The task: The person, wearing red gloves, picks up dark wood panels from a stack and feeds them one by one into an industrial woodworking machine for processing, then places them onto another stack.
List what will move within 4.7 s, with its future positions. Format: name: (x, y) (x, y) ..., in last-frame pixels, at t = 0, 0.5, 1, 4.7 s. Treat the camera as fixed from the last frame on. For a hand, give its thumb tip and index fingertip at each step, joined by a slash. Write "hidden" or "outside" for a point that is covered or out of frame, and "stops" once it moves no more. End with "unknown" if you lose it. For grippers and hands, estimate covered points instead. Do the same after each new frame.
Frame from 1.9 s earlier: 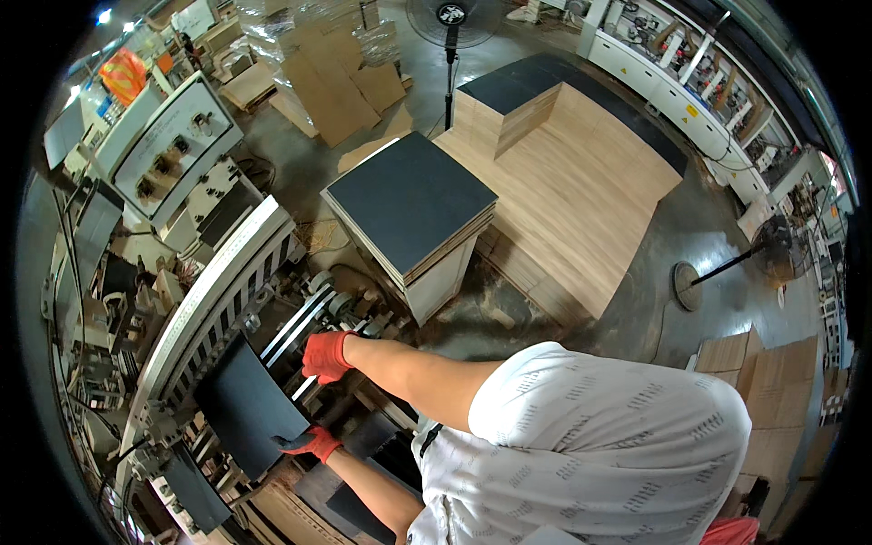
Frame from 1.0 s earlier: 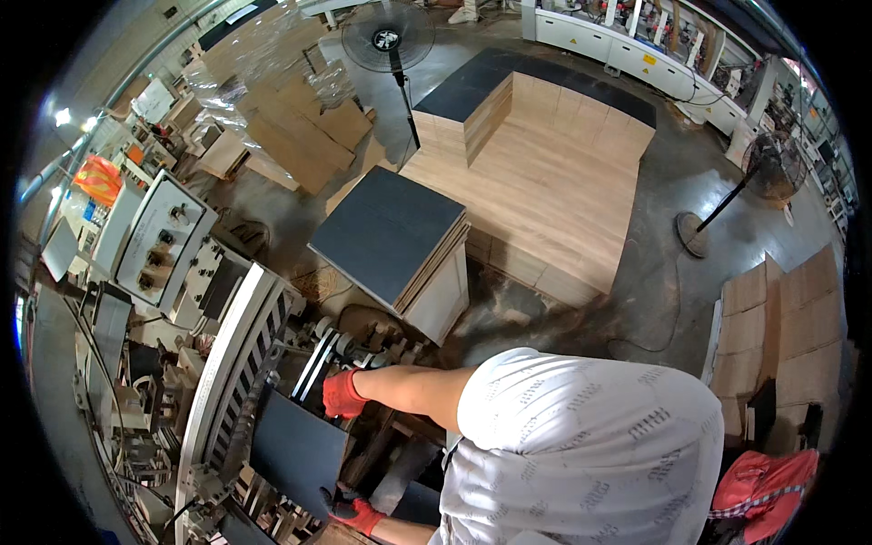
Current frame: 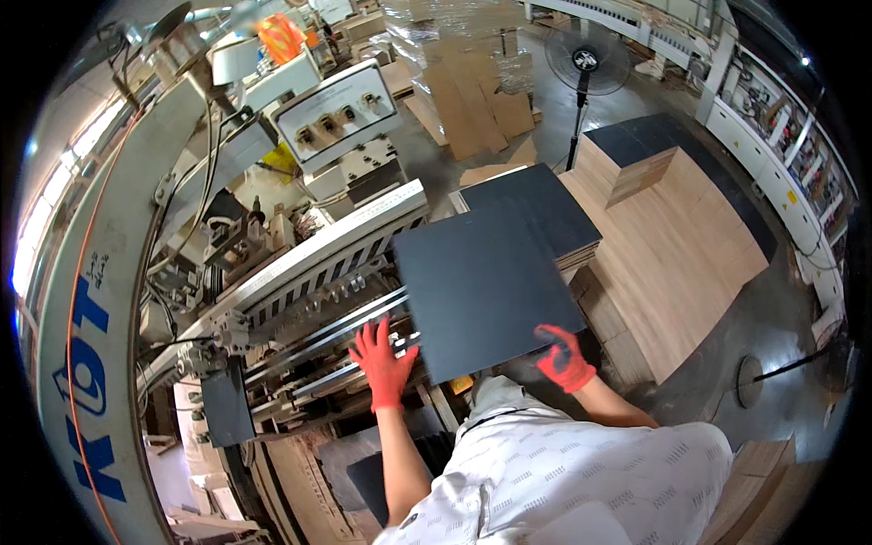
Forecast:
dark square wood panel: (484, 290) (544, 233) (526, 217) (522, 215)
left hand: (414, 349)/(386, 319) (415, 344)/(406, 335) (417, 343)/(404, 332) (208, 459)/(184, 408)
right hand: (538, 359)/(527, 336) (594, 251)/(594, 248) (572, 221)/(604, 236) (422, 339)/(425, 332)

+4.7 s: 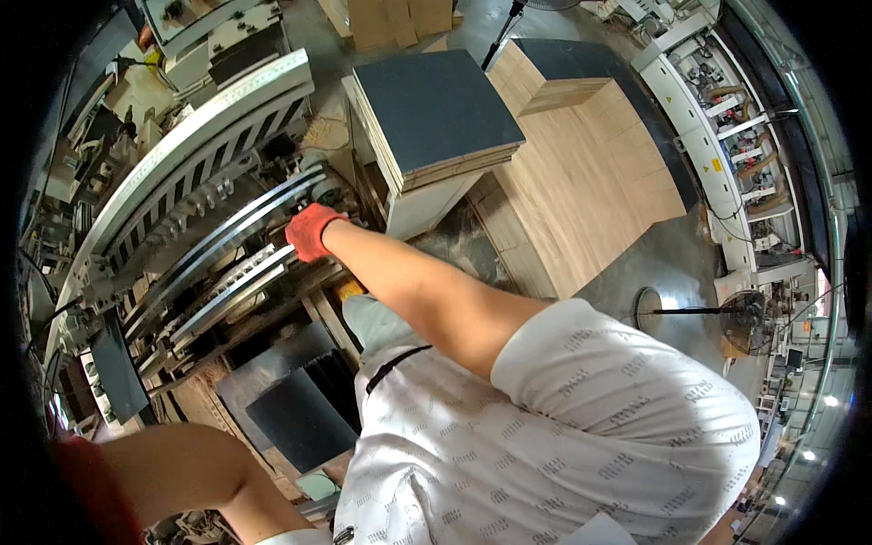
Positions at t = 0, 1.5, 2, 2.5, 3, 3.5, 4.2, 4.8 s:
dark square wood panel: (300, 421) (317, 413) (337, 428) (240, 343) (211, 289) (205, 278) (204, 287) (206, 285)

